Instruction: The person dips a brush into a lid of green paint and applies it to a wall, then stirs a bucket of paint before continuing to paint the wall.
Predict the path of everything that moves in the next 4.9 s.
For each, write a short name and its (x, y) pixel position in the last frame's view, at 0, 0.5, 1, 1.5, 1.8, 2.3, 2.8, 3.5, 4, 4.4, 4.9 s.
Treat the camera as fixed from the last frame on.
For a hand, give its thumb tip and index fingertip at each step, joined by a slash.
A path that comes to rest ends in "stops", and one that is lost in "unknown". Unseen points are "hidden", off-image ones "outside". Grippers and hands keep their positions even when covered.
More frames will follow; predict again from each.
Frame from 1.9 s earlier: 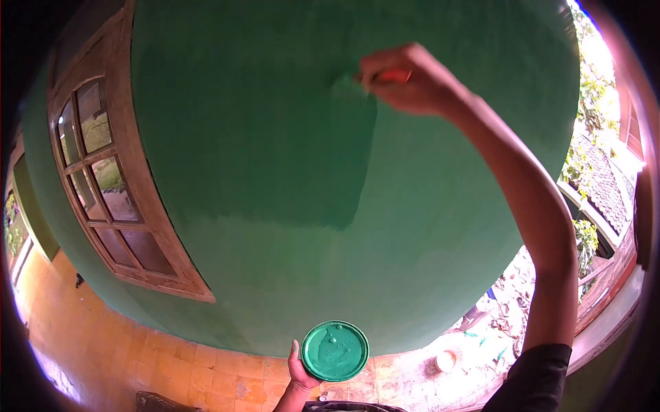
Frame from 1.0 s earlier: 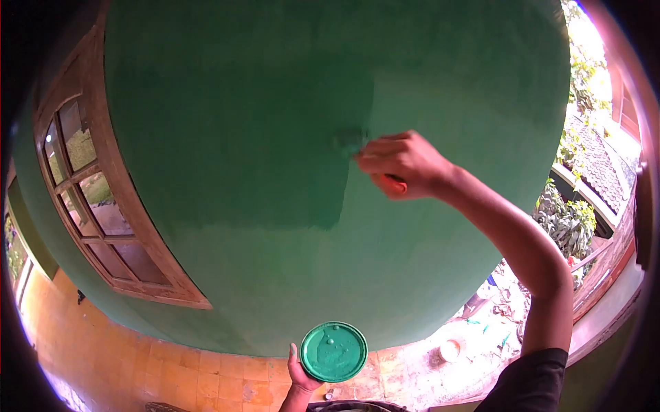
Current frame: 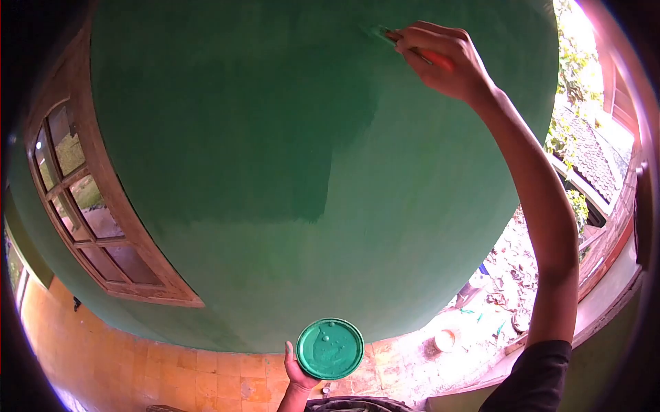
paintbrush with orange handle: (408, 45) (414, 41) (409, 100) (414, 122) (438, 100) (452, 93) (430, 91) (365, 175) (364, 85) (328, 233) (345, 246)
right hand: (408, 58)/(399, 53) (413, 48)/(414, 45) (411, 108)/(406, 106) (420, 125)/(415, 123) (434, 95)/(434, 97) (442, 99)/(438, 99) (422, 105)/(418, 104) (372, 197)/(370, 195) (367, 101)/(348, 99) (338, 229)/(322, 229) (353, 246)/(348, 247)

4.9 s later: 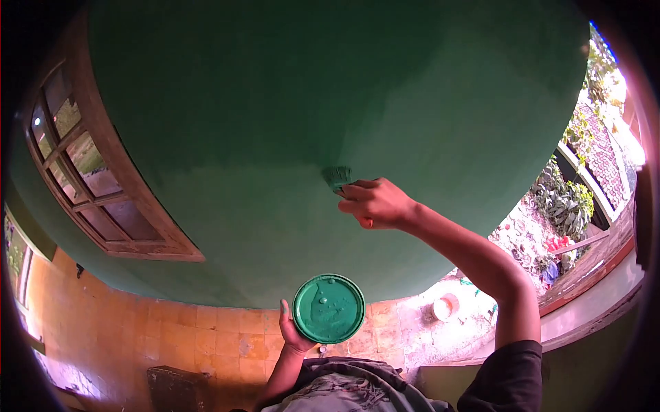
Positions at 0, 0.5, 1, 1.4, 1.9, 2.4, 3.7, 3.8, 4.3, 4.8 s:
paintbrush with orange handle: (351, 195) (349, 172) (393, 125) (400, 140) (395, 159) (400, 162) (361, 155) (363, 137) (368, 135) (404, 124)
right hand: (360, 195)/(353, 195) (359, 184)/(355, 182) (391, 123)/(397, 126) (403, 136)/(409, 136) (395, 157)/(400, 154) (399, 161)/(404, 161) (370, 162)/(362, 162) (366, 154)/(361, 155) (378, 141)/(376, 145) (402, 126)/(400, 126)

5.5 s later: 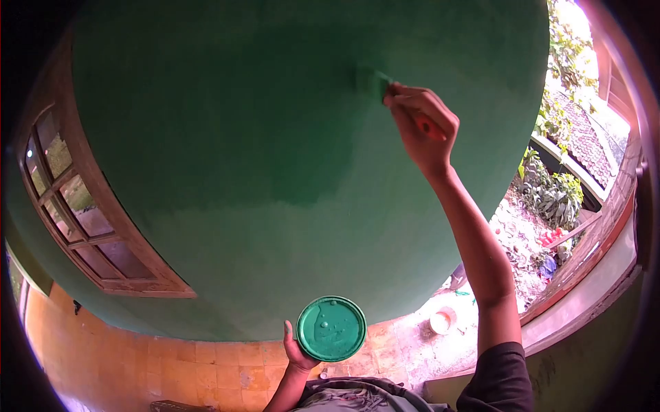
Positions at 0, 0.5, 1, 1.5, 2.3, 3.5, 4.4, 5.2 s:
round green paint lid: hidden (332, 328) hidden hidden (331, 326) hidden (336, 314) (346, 329)
paintbrush with orange handle: (398, 101) (377, 129) (367, 177) (361, 191) (368, 263) (354, 316) (365, 288) (375, 169)
right hand: (388, 107)/(390, 106) (368, 126)/(373, 129) (364, 172)/(368, 174) (358, 184)/(363, 187) (362, 262)/(366, 261) (356, 310)/(362, 311) (367, 292)/(369, 286) (385, 182)/(379, 177)

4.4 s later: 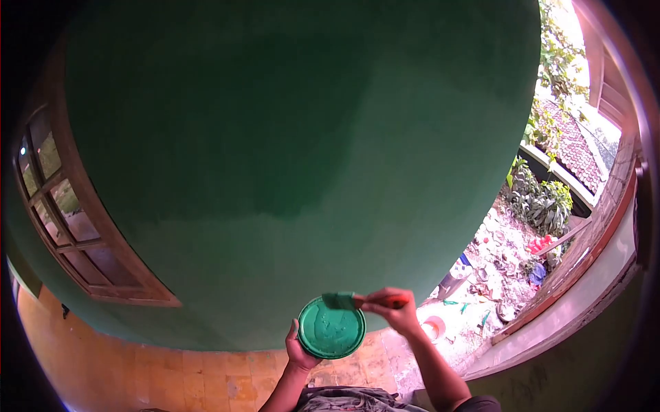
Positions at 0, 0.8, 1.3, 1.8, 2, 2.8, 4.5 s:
round green paint lid: (331, 327) (342, 341) (336, 345) (324, 351) (322, 352) hidden hidden
paintbrush with orange handle: (362, 302) (374, 184) (397, 146) (406, 151) (378, 197) (343, 219) (358, 170)
left hand: (294, 318)/(321, 311) (303, 342)/(326, 327) (297, 344)/(320, 330) (284, 343)/(311, 333) (283, 344)/(311, 334) unknown
right hand: (365, 306)/(366, 299) (383, 196)/(378, 192) (403, 171)/(401, 161) (408, 164)/(400, 159) (387, 209)/(380, 207) (352, 223)/(346, 224) (371, 170)/(363, 169)

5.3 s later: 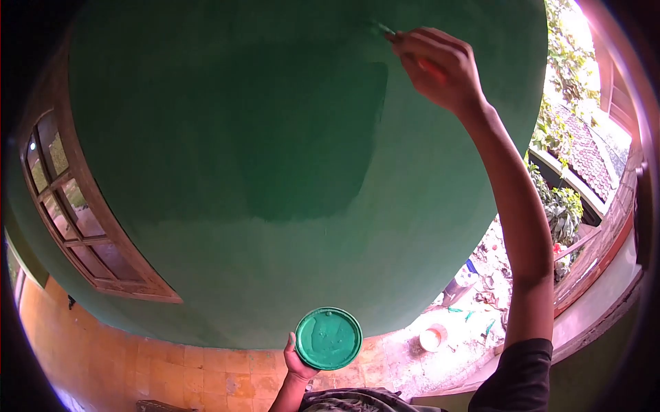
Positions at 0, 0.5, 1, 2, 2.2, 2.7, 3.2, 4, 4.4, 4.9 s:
paintbrush with orange handle: (403, 47) (414, 59) (393, 89) (373, 78) (385, 99) (398, 97) (361, 124) (369, 194) (402, 169) (382, 220)
right hand: (408, 54)/(402, 53) (415, 70)/(410, 70) (402, 96)/(394, 98) (375, 81)/(370, 80) (393, 110)/(383, 106) (396, 112)/(393, 109) (364, 137)/(359, 136) (377, 212)/(377, 212) (400, 179)/(396, 180) (378, 218)/(382, 221)

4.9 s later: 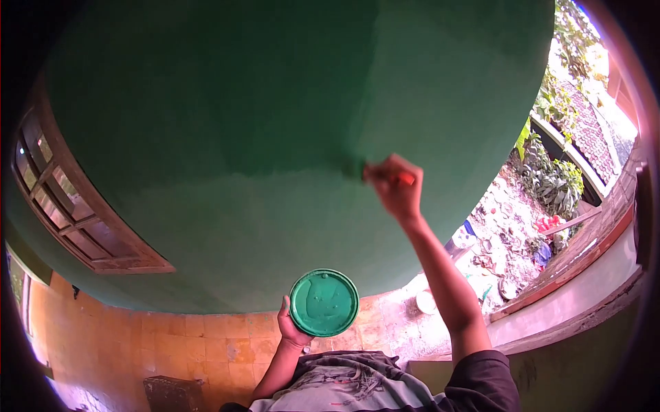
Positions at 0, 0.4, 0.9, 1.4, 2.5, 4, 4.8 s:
round green paint lid: (324, 303) (324, 304) (325, 306) (324, 304) (323, 307) (311, 319) (329, 308)
paintbrush with orange handle: (376, 173) (365, 162) (382, 90) (337, 168) outside (384, 88) (367, 103)
left hand: (284, 295)/(312, 284) (284, 295)/(312, 286) (285, 298)/(313, 289) (284, 300)/(311, 290) (282, 300)/(311, 290) (271, 314)/(299, 302) (287, 306)/(313, 292)
right hand: (372, 170)/(376, 174) (363, 161)/(364, 163) (374, 85)/(377, 88) (341, 168)/(340, 167) outside (398, 105)/(386, 99) (376, 115)/(373, 111)

